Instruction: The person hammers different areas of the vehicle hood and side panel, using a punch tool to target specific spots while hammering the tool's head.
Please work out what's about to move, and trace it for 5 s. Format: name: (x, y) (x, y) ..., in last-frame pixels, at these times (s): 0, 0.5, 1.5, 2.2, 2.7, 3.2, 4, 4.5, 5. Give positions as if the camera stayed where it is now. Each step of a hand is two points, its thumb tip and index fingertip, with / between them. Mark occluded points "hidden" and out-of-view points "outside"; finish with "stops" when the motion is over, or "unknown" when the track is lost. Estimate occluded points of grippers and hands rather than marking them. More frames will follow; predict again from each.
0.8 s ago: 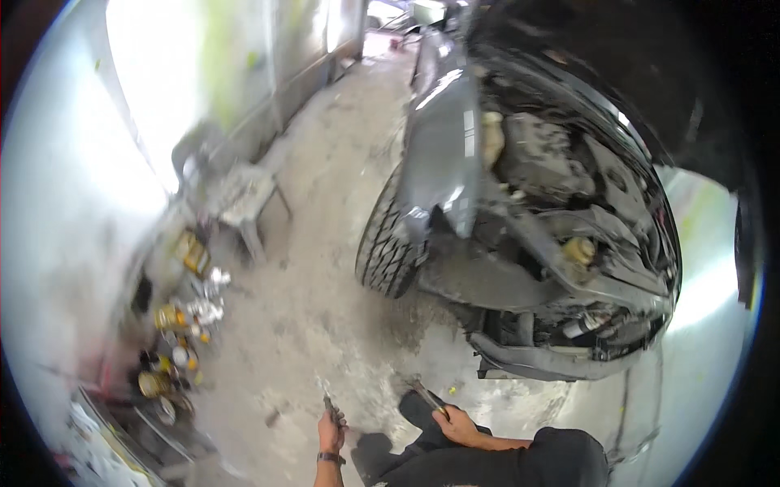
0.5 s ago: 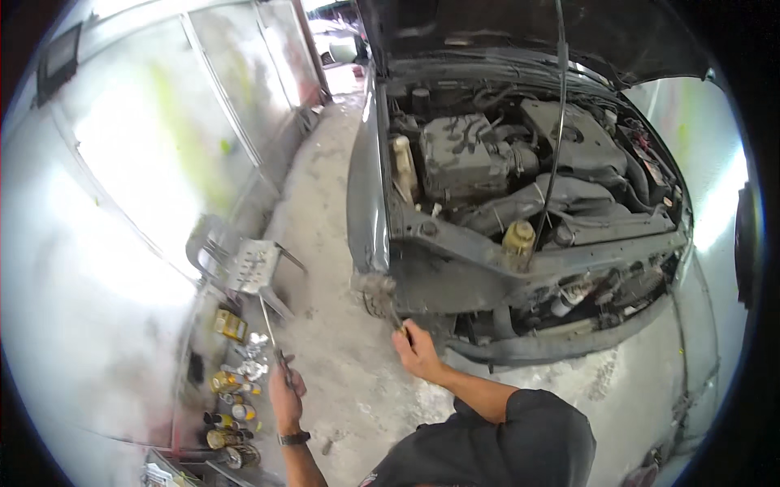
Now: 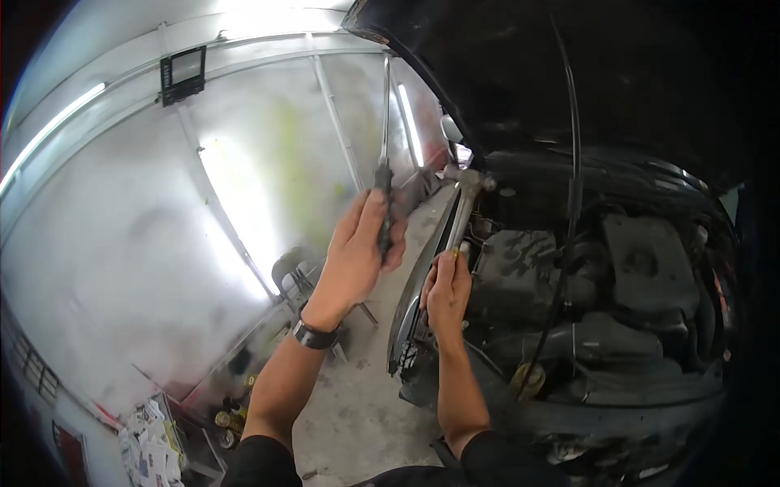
black-handled screwdriver punch: (384, 164) (392, 97) (373, 84) (389, 76) (375, 75) (377, 73) (392, 68) (398, 61) (399, 60)
metal ball-peen hammer: (462, 219) (464, 170) (477, 193) (441, 84) (452, 84) (403, 39) (450, 206) (450, 226) (485, 220)
left hand: (378, 192)/(404, 202) (399, 107)/(412, 122) (375, 95)/(389, 107) (394, 85)/(407, 102) (378, 85)/(396, 101) (381, 82)/(399, 98) (397, 62)/(414, 79) (406, 59)/(425, 77) (405, 53)/(426, 73)
right hand: (450, 251)/(435, 265) (450, 199)/(437, 218) (465, 227)/(450, 239) (430, 122)/(422, 137) (437, 123)/(427, 139) (410, 64)/(416, 78) (415, 201)/(416, 203) (409, 210)/(411, 211) (438, 205)/(434, 207)

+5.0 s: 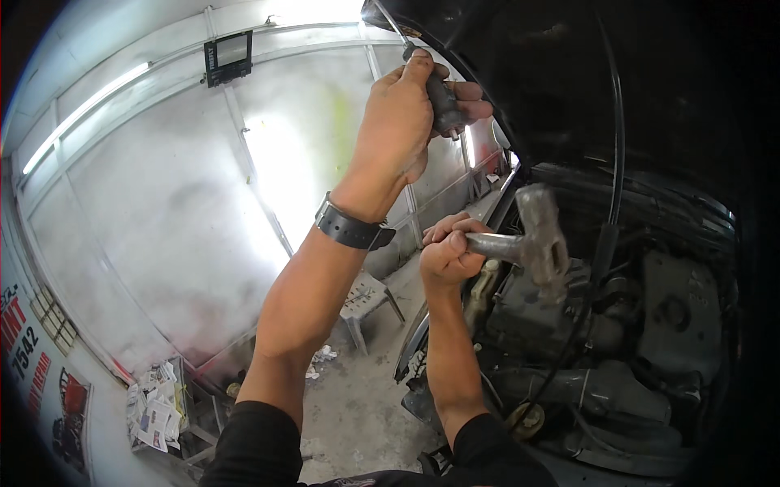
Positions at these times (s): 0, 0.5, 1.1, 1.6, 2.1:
black-handled screwdriver punch: (416, 58) (456, 27) outside outside (471, 4)
metal ball-peen hammer: (506, 247) (547, 194) (670, 189) (581, 97) (628, 137)
left hand: (421, 51)/(448, 74) (451, 4)/(497, 25) outside outside outside
right hand: (455, 224)/(453, 224) (479, 208)/(478, 207) (585, 195)/(552, 203) (544, 150)/(527, 179) (540, 175)/(528, 180)

